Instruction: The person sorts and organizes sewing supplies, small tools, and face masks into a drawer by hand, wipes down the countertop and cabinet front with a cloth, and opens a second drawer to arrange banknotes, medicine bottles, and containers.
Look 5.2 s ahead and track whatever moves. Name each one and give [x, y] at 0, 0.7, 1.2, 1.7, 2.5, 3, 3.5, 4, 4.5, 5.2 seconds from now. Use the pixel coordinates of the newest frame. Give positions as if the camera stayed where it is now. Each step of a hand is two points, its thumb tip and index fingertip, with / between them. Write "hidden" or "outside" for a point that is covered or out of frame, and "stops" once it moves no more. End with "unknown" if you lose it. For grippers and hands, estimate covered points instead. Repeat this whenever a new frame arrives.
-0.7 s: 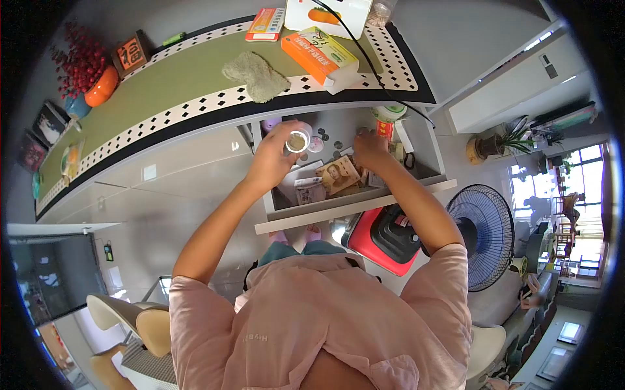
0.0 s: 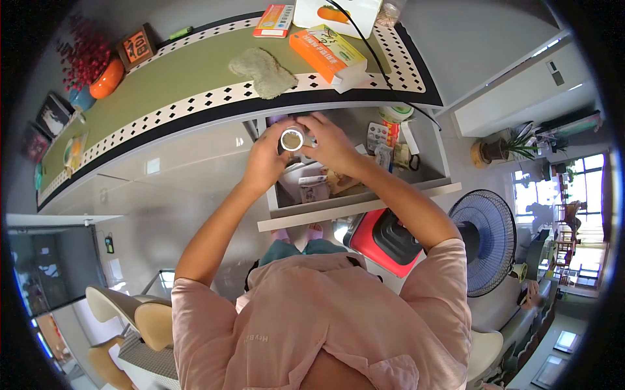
small white-rimmed medicine bottle: [291, 140] [280, 127] stops
tan banknote: [340, 181] [340, 181] [340, 181] [342, 180] [353, 150] [342, 173] [344, 179] stops
pale purple banknote: [313, 190] [313, 190] [313, 190] [319, 185] [317, 160] [313, 188] stops
round green-lidded container: [396, 111] [396, 111] [396, 111] [396, 111] [396, 111] [396, 111] [391, 112] [383, 115] [364, 123] [418, 114]
red medicine packet: [392, 132] [392, 132] [392, 132] [392, 132] [392, 132] [392, 132] [384, 134] [375, 136] [366, 138] [374, 139]
silver pill blister pack: [378, 135] [378, 135] [378, 135] [378, 135] [378, 135] [378, 135] [378, 135] [360, 137] hidden hidden
left hand: [292, 151]/[292, 123] [266, 146]/[271, 134] [268, 148]/[274, 134] [308, 183]/[307, 163] [319, 161]/[323, 149] [323, 164]/[331, 150] [366, 151]/[379, 136] [351, 162]/[362, 154] [344, 138]/[334, 106] [362, 126]/[363, 106]
right hand: [299, 148]/[300, 122] [282, 141]/[289, 132] [308, 143]/[306, 135] [347, 181]/[343, 167] [354, 152]/[353, 149] [363, 152]/[365, 147] [387, 132]/[394, 113] [375, 124]/[387, 103] [367, 133]/[371, 112] [388, 144]/[385, 136]

